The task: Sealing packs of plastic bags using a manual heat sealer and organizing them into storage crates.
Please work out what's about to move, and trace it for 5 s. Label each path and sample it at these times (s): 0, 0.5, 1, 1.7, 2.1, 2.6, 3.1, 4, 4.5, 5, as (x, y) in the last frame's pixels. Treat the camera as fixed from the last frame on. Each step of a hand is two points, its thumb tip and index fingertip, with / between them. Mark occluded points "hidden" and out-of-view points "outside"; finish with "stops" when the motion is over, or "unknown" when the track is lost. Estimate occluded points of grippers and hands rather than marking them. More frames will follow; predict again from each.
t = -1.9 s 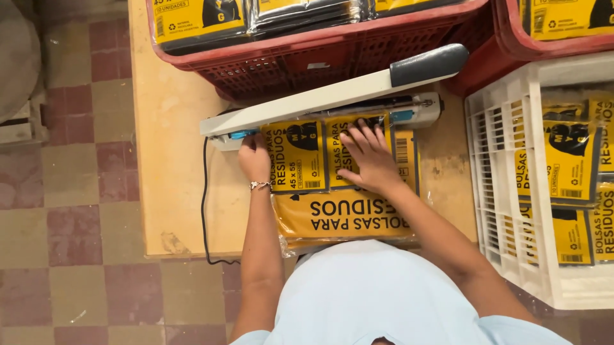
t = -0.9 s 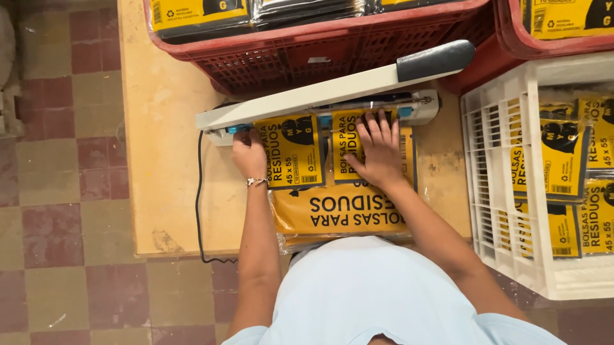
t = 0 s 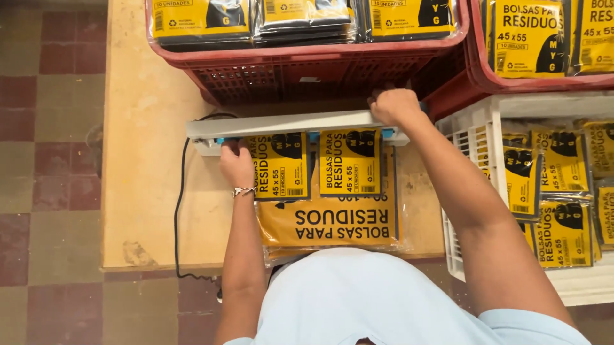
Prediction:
white heat sealer lever with dark handle: (307, 123) (301, 125) (305, 125) (305, 125) (306, 124) (325, 108) stops
small yellow bag pack: (278, 166) (278, 169) (276, 169) (277, 167) (277, 164) (283, 177) (341, 192) hidden hidden hidden
small yellow bag pack: (350, 163) (350, 163) (350, 163) (350, 163) (350, 163) (348, 164) (361, 197) hidden hidden hidden
stack of small yellow bag packs: (200, 17) (200, 17) (200, 17) (200, 17) (200, 17) (200, 17) (200, 17) (200, 17) (200, 17) (218, 4)
left hand: (242, 143)/(239, 145) (248, 147)/(241, 150) (260, 156)/(246, 158) (264, 157)/(253, 158) (264, 160)/(250, 159) (261, 182)/(261, 174) (340, 188)/(317, 161) (354, 180)/(353, 172) outside outside
right hand: (373, 105)/(384, 107) (356, 98)/(370, 103) (346, 112)/(373, 111) (339, 110)/(372, 112) (356, 103)/(366, 100) (353, 162)/(372, 155) (387, 204)/(387, 186) unknown

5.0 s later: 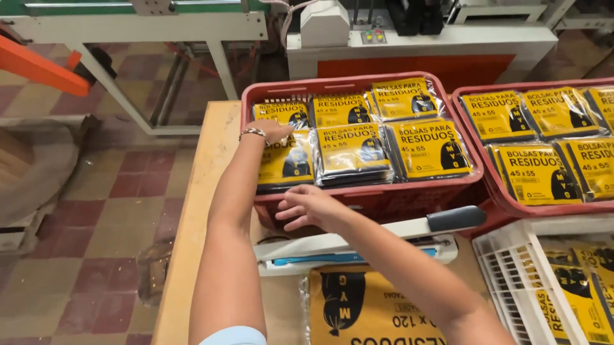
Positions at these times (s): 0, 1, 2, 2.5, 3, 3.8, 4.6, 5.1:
stack of small yellow bag packs: (285, 158) (280, 180) (261, 333) (267, 327) stops
small yellow bag pack: hidden hidden hidden (251, 336) (341, 342) (332, 294) (326, 289) (328, 287)
small yellow bag pack: hidden hidden hidden (256, 335) (353, 342) (405, 296) (409, 284) (408, 284)
left hand: (288, 130)/(274, 139) (281, 187)/(291, 154) (258, 331)/(233, 325) (235, 338)/(224, 337) (304, 328)/(303, 315) (303, 273)/(306, 273) (295, 265)/(291, 265) (294, 263)/(290, 266)
right hand: (284, 195)/(285, 195) (274, 203)/(275, 201) (276, 339)/(289, 305) (276, 336)/(275, 325) (383, 329)/(383, 328) (431, 259)/(428, 266) (382, 313)/(390, 273) (382, 312)/(388, 273)

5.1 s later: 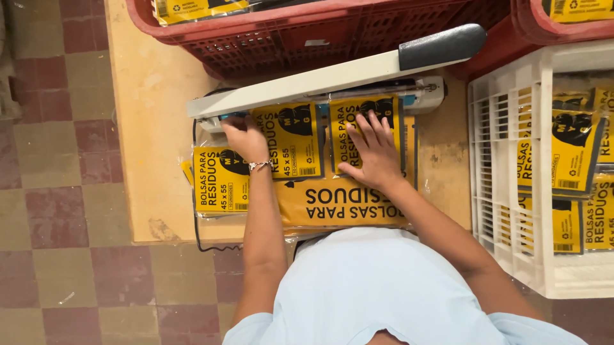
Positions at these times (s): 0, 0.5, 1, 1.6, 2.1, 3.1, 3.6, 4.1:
white heat sealer lever with dark handle: (338, 75) (326, 75) (313, 89) (305, 93) (314, 96) (317, 94) (314, 94) (330, 83)
left hand: (245, 117)/(241, 120) (244, 116)/(239, 120) (348, 159)/(342, 137) (369, 170)/(369, 141) (313, 149)/(302, 137) (268, 136)/(258, 133) (271, 137)/(252, 133) (270, 148)/(249, 134)
right hand: (335, 164)/(346, 124) (374, 35)/(395, 30) (383, 60)/(396, 64) (379, 69)/(392, 70) (356, 82)/(385, 67) (350, 83)/(387, 72) (356, 88)/(388, 73) (368, 114)/(384, 118)

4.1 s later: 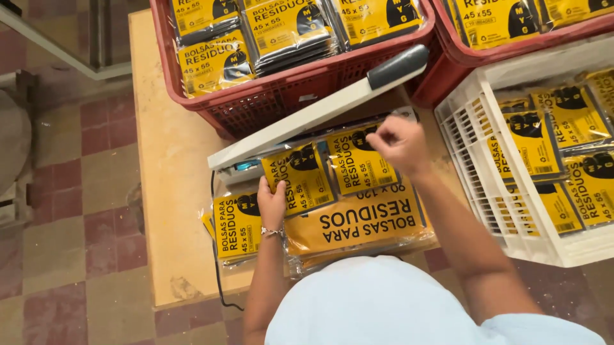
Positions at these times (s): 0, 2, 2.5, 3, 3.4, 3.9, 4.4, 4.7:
stack of small yellow bag packs: (237, 226) (243, 221) (250, 227) (237, 233) stops
small yellow bag pack: hidden hidden hidden (243, 234) (288, 221) (310, 205) (297, 190) (294, 188)
small yellow bag pack: hidden hidden hidden (248, 228) (298, 212) (357, 188) (359, 170) (361, 167)
left hand: (286, 180)/(265, 175) (259, 232)/(248, 228) (234, 225)/(221, 231) (215, 243)/(208, 257) (266, 225)/(256, 218) (279, 184)/(280, 184) (263, 177)/(259, 177) (258, 173)/(255, 177)

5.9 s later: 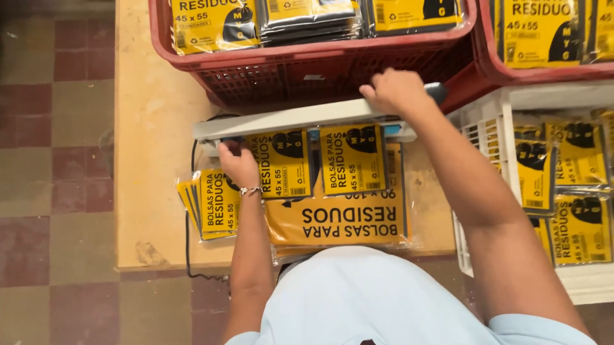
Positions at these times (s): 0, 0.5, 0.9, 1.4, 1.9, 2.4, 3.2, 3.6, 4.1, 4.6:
white heat sealer lever with dark handle: (319, 113) (308, 123) (310, 120) (314, 120) (311, 122) (312, 121) (325, 108) stops
small yellow bag pack: (281, 165) (280, 168) (279, 167) (280, 170) (279, 168) (279, 166) (306, 191) (405, 207) outside hidden
small yellow bag pack: (353, 160) (353, 160) (353, 160) (353, 160) (353, 160) (353, 160) (325, 186) (402, 204) outside hidden
left hand: (241, 145)/(237, 146) (243, 147)/(237, 148) (254, 157)/(239, 158) (260, 163)/(249, 164) (261, 162)/(246, 161) (266, 162)/(239, 158) (287, 192)/(282, 173) (378, 205)/(376, 191) (324, 212)/(318, 203) (214, 202)/(194, 201)
right hand: (363, 89)/(380, 89) (359, 94)/(372, 100) (346, 97)/(369, 99) (344, 103)/(371, 98) (344, 108)/(372, 106) (351, 96)/(365, 95) (354, 187)/(356, 166) (441, 229)/(453, 196) outside unknown

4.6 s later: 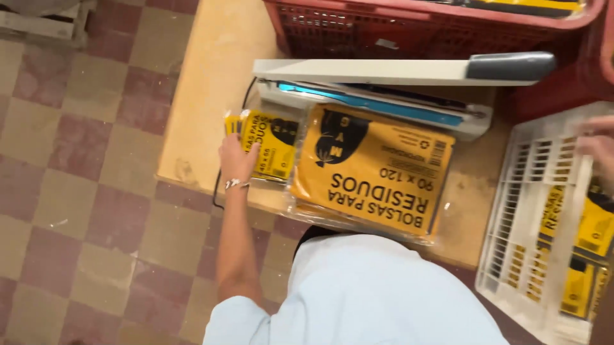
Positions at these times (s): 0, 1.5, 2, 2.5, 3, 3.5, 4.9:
white heat sealer lever with dark handle: (403, 70) (403, 70) (403, 70) (403, 70) (403, 70) (403, 70) (369, 85)
stack of small yellow bag packs: (266, 147) (254, 142) stops
small yellow bag pack: hidden (342, 166) (344, 147) (332, 129) (329, 129) stops
small yellow bag pack: hidden (352, 167) (385, 159) (403, 142) stops
left hand: (258, 144)/(240, 138) (317, 131)/(325, 130) (315, 120)/(317, 121) (307, 101)/(306, 100) (307, 102)/(299, 99) (305, 101)/(298, 100) (312, 106)/(295, 104)

